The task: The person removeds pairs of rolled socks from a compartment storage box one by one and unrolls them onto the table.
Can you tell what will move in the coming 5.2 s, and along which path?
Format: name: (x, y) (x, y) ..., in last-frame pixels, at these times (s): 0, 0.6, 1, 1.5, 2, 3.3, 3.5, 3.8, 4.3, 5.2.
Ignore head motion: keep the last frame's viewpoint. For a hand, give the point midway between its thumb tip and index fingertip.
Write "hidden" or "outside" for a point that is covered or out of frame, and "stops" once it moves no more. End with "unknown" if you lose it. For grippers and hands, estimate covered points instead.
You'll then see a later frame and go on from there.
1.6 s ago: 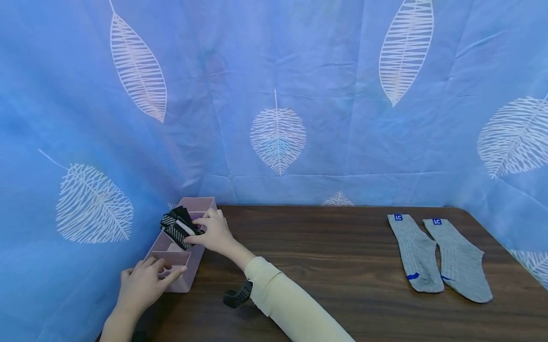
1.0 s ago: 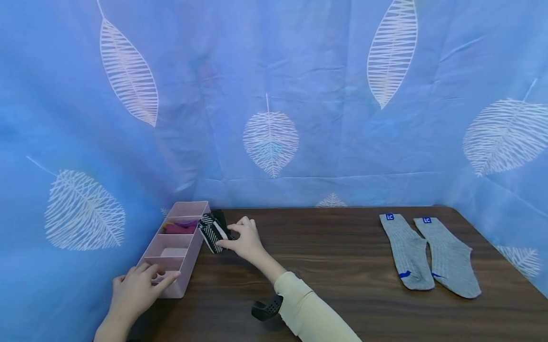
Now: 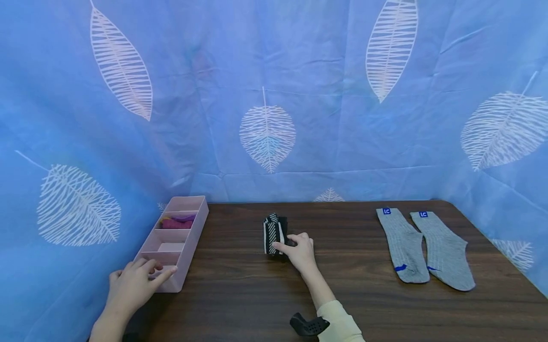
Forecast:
black and white striped sock: (274, 235) (281, 236) (281, 235) (282, 236) (284, 238) (299, 248) (301, 249) (302, 249) (305, 249) (299, 249)
black and white striped sock: (274, 235) (281, 236) (281, 235) (282, 236) (284, 238) (299, 248) (301, 249) (302, 249) (305, 249) (299, 249)
left hand: (175, 271) (175, 270) (175, 269) (194, 250) (258, 230) (301, 250) (302, 249) (303, 248) (306, 247) (301, 233)
right hand: (286, 240) (294, 240) (293, 232) (293, 238) (297, 241) (313, 272) (312, 277) stops

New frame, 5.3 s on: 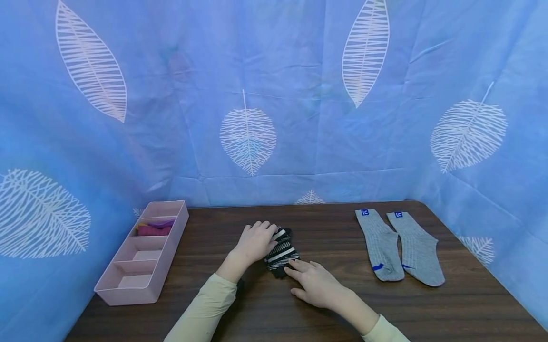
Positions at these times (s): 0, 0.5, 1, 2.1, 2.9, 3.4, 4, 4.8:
black and white striped sock: (281, 251) (278, 248) (276, 244) (274, 241) (274, 243) (274, 250) stops
black and white striped sock: (281, 251) (278, 248) (276, 244) (274, 241) (274, 243) (274, 250) stops
left hand: (283, 237) (278, 231) (275, 222) (278, 211) (279, 213) (272, 209) (280, 217) (274, 224)

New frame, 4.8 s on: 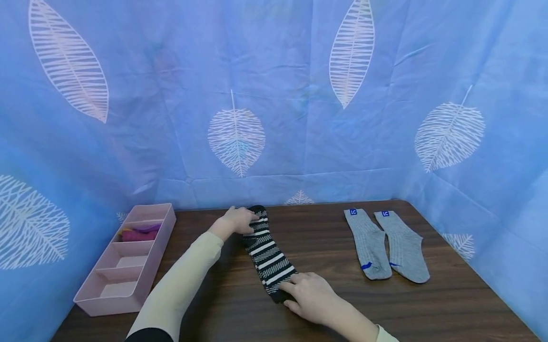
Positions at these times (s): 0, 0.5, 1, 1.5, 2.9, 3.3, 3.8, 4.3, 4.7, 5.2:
black and white striped sock: (265, 253) (268, 251) (270, 249) (271, 261) (318, 257) (328, 250) (331, 245) (333, 244) (334, 242) (332, 235)
black and white striped sock: (265, 253) (269, 251) (274, 249) (274, 262) (315, 256) (326, 250) (329, 245) (332, 242) hidden hidden
left hand: (263, 224) (249, 236) (238, 262) (252, 294) (342, 324) (355, 315) (355, 305) (356, 302) stops
right hand: (287, 296) (306, 275) (314, 256) (308, 238) (314, 224) (326, 216) (326, 214) (327, 213) (328, 211) (327, 202)

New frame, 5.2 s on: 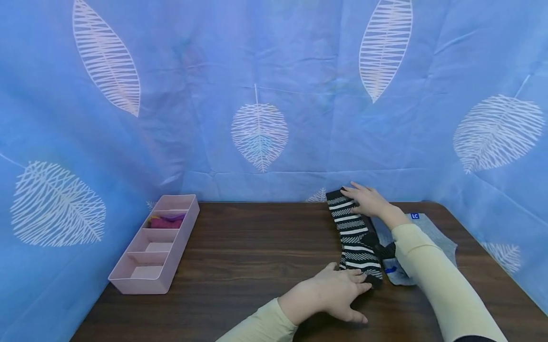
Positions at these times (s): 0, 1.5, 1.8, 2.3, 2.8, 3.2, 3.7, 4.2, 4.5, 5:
black and white striped sock: (355, 237) (321, 247) stops
left hand: (378, 305) (332, 310) (336, 314) (325, 314) (281, 306) (238, 291) (187, 275) (161, 269) (160, 272) (162, 274)
right hand: (351, 201) (321, 210) (321, 211) (318, 212) (309, 218) (293, 228) (266, 242) (237, 248) (220, 248) (201, 238)

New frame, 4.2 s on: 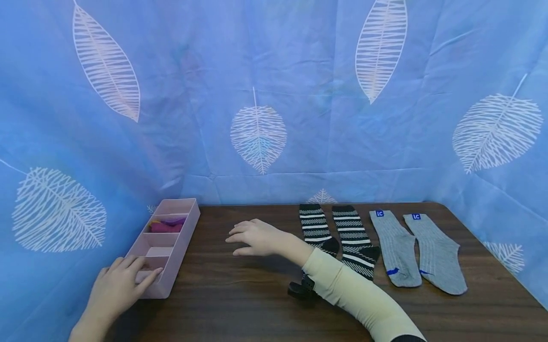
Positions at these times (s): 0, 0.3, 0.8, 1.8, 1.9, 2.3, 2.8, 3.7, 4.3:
purple, pink and yellow rolled socks: (166, 226) (166, 226) (166, 226) (166, 226) (166, 226) (162, 225) (162, 226) (159, 224) (157, 215)
right hand: (237, 248) (219, 249) (201, 239) (180, 226) (181, 228) (182, 230) (183, 229) (181, 228) (177, 216)

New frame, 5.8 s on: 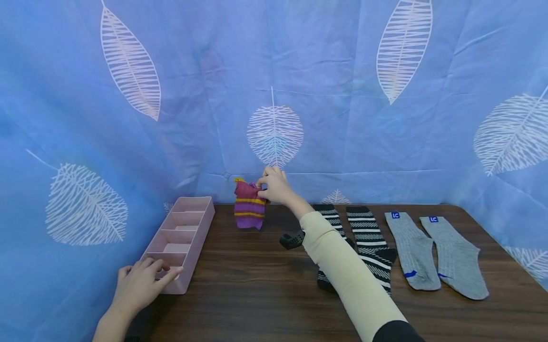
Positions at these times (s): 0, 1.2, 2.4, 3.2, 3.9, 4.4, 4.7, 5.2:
purple, pink and yellow rolled socks: (249, 203) (253, 230) (255, 235) (259, 233) (264, 235) (271, 243) (272, 246) (267, 252)
left hand: (182, 271) (182, 267) (232, 235) (261, 228) (265, 232) (277, 240) (279, 243) (271, 236)
right hand: (263, 191) (264, 228) (267, 233) (269, 245) (270, 258) (274, 271) (276, 280) (276, 288)

